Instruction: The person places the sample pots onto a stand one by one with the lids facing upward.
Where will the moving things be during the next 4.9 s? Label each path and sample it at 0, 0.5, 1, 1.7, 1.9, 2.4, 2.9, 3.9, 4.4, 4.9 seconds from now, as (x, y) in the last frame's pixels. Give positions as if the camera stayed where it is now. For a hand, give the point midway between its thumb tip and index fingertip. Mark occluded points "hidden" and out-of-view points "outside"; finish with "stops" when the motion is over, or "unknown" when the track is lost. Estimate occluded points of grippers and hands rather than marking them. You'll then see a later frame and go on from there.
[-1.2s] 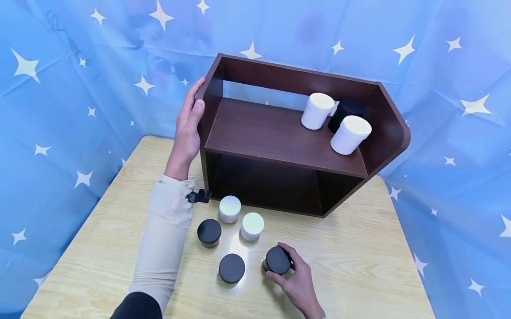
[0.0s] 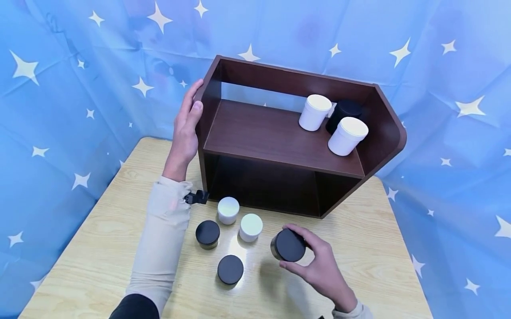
black sample pot: (287, 245) (312, 212) (319, 164) (306, 143) (310, 138) (313, 129) stops
right hand: (289, 245) (312, 209) (323, 156) (318, 129) (318, 125) (321, 119) (322, 117) (361, 106) (403, 111) (396, 113)

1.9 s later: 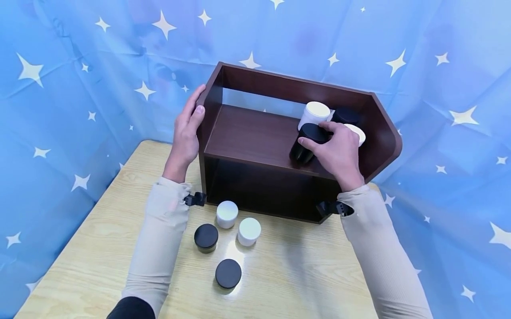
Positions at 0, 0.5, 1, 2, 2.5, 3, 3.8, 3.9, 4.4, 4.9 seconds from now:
left hand: (210, 96) (210, 96) (210, 96) (210, 96) (210, 96) (207, 104) (211, 218) (212, 222) (216, 236) (215, 236)
right hand: (317, 131) (319, 126) (321, 123) (358, 114) (398, 119) (392, 121) stops

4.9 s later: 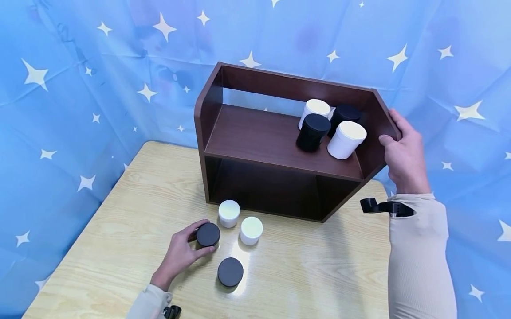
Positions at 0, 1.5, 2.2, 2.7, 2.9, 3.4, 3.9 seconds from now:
black sample pot: (208, 236) (233, 156) (247, 118) (244, 109) (243, 108) stops
left hand: (217, 235) (244, 150) (256, 108) (251, 97) (250, 96) stops

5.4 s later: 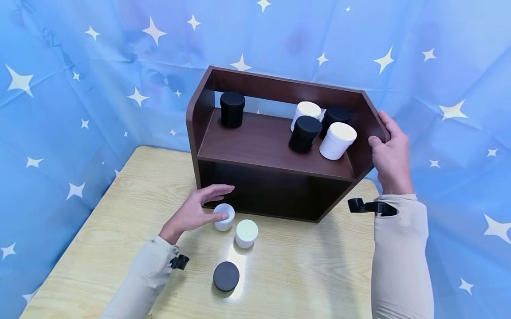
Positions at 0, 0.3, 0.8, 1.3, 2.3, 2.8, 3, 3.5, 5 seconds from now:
white sample pot: (224, 217) (224, 217) (224, 217) (224, 216) (224, 217) (224, 217) (223, 217) (223, 218) (227, 205)
left hand: (237, 202) (234, 203) (232, 205) (234, 210) (235, 215) (234, 216) (234, 216) (234, 213) (238, 203)

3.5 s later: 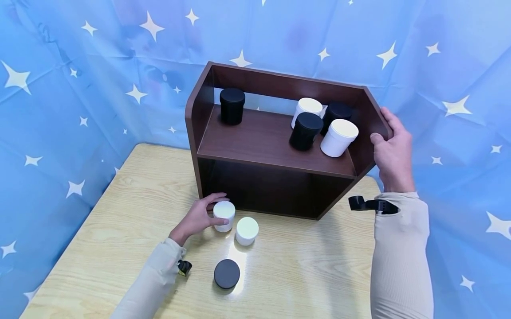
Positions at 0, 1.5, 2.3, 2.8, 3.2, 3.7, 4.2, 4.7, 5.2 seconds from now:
white sample pot: (224, 215) (227, 203) (227, 181) (235, 142) (236, 128) (232, 123) (229, 122) stops
left hand: (234, 210) (238, 201) (237, 176) (245, 135) (244, 118) (239, 111) (235, 110) (234, 107) (257, 124)

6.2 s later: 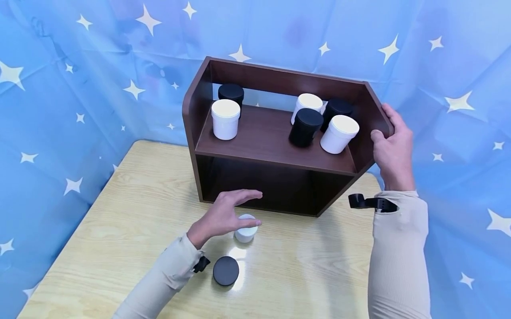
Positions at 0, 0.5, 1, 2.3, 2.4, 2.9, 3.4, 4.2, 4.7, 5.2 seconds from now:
white sample pot: (246, 228) (246, 228) (245, 227) (245, 228) (245, 227) (247, 220) (249, 217) (252, 213) (253, 211) (254, 209)
left hand: (268, 210) (263, 220) (259, 228) (256, 230) (256, 229) (258, 223) (261, 219) (263, 215) (265, 214) (268, 212)

